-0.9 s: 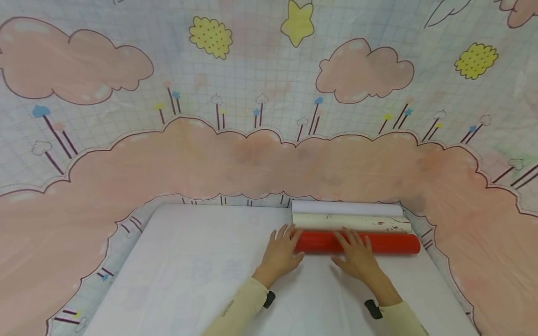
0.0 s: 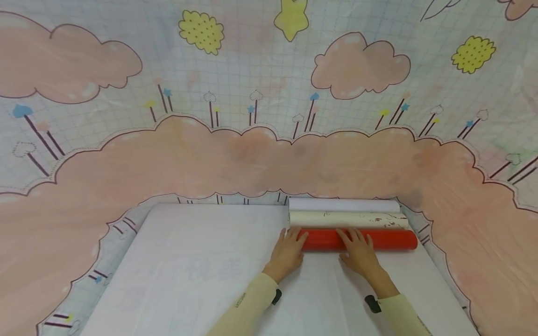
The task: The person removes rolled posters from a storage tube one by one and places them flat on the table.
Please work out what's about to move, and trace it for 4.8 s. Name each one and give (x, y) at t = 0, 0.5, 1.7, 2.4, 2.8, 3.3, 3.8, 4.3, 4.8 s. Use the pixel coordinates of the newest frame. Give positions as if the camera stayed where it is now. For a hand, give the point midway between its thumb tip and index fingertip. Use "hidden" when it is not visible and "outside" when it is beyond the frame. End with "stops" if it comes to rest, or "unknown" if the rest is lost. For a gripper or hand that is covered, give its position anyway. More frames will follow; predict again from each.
red storage tube: (352, 240) (354, 245) (332, 260) (321, 262) stops
left hand: (300, 243) (306, 245) (278, 259) (262, 262) (242, 257) stops
right hand: (333, 242) (336, 245) (306, 259) (297, 263) (290, 261) unknown

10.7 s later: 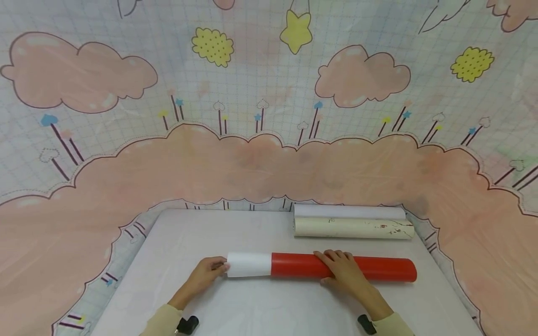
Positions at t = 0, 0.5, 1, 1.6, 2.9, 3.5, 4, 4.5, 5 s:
red storage tube: (344, 268) (349, 267) (356, 265) (360, 263) (364, 253) (361, 244) stops
World Champions poster with white back: (250, 264) (248, 265) (246, 261) (242, 260) (224, 244) (226, 244) (224, 243) (218, 234) (244, 229)
left hand: (224, 264) (218, 265) (208, 261) (193, 259) (171, 256) (173, 256) (172, 255) (168, 251) (189, 243)
right hand: (311, 267) (316, 267) (322, 265) (327, 264) (333, 252) (334, 243) (337, 245) (332, 245) (323, 238)

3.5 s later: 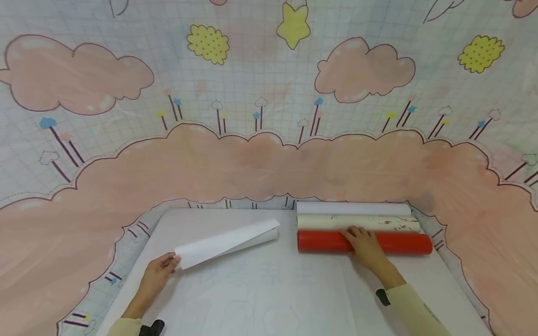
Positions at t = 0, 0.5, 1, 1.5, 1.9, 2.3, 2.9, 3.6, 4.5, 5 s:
World Champions poster with white back: (228, 243) (226, 242) (220, 233) (245, 228) (264, 236) (271, 256) (271, 266) (281, 272) stops
left hand: (175, 255) (174, 254) (170, 250) (191, 243) (208, 246) (220, 258) (226, 263) (222, 264) (225, 275) (231, 276)
right hand: (337, 241) (340, 243) (334, 244) (324, 237) (315, 240) (306, 256) (302, 268) (310, 261) (313, 263) (318, 262)

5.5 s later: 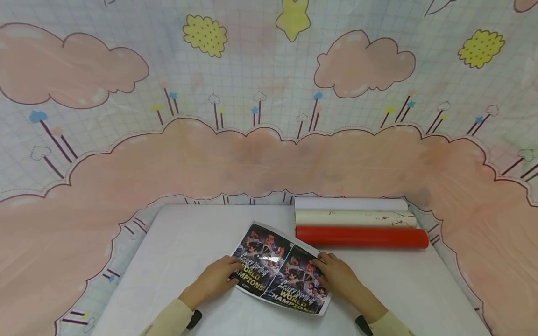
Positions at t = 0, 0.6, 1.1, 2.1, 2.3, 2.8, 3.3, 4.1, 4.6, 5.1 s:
World Champions poster with white back: (281, 270) (280, 273) (279, 277) (278, 283) (276, 283) (275, 283) (276, 284) (270, 271) (264, 273) (260, 271)
left hand: (235, 273) (244, 266) (242, 275) (233, 283) (237, 282) (242, 277) (238, 275) (230, 269) (221, 274) (228, 297)
right hand: (310, 269) (303, 276) (301, 287) (300, 292) (297, 291) (298, 297) (318, 295) (311, 273) (302, 275) (295, 276)

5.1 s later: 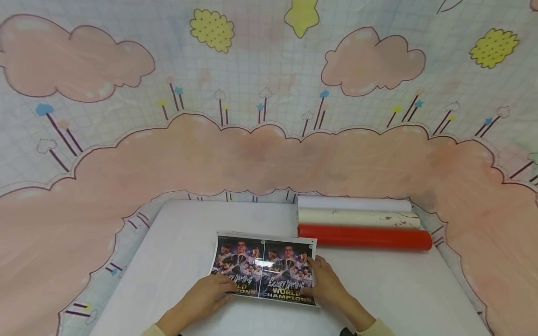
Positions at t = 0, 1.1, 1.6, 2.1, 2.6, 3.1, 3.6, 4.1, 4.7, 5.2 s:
World Champions poster with white back: (262, 269) (239, 251) (223, 244) (210, 234) (203, 226) stops
left hand: (230, 293) (203, 273) (187, 266) (173, 255) (168, 247) (176, 244) (204, 243) (245, 247) (269, 233) (283, 222)
right hand: (298, 274) (272, 259) (255, 251) (240, 240) (234, 231) (243, 227) (266, 235) (293, 243) (321, 232) (330, 229)

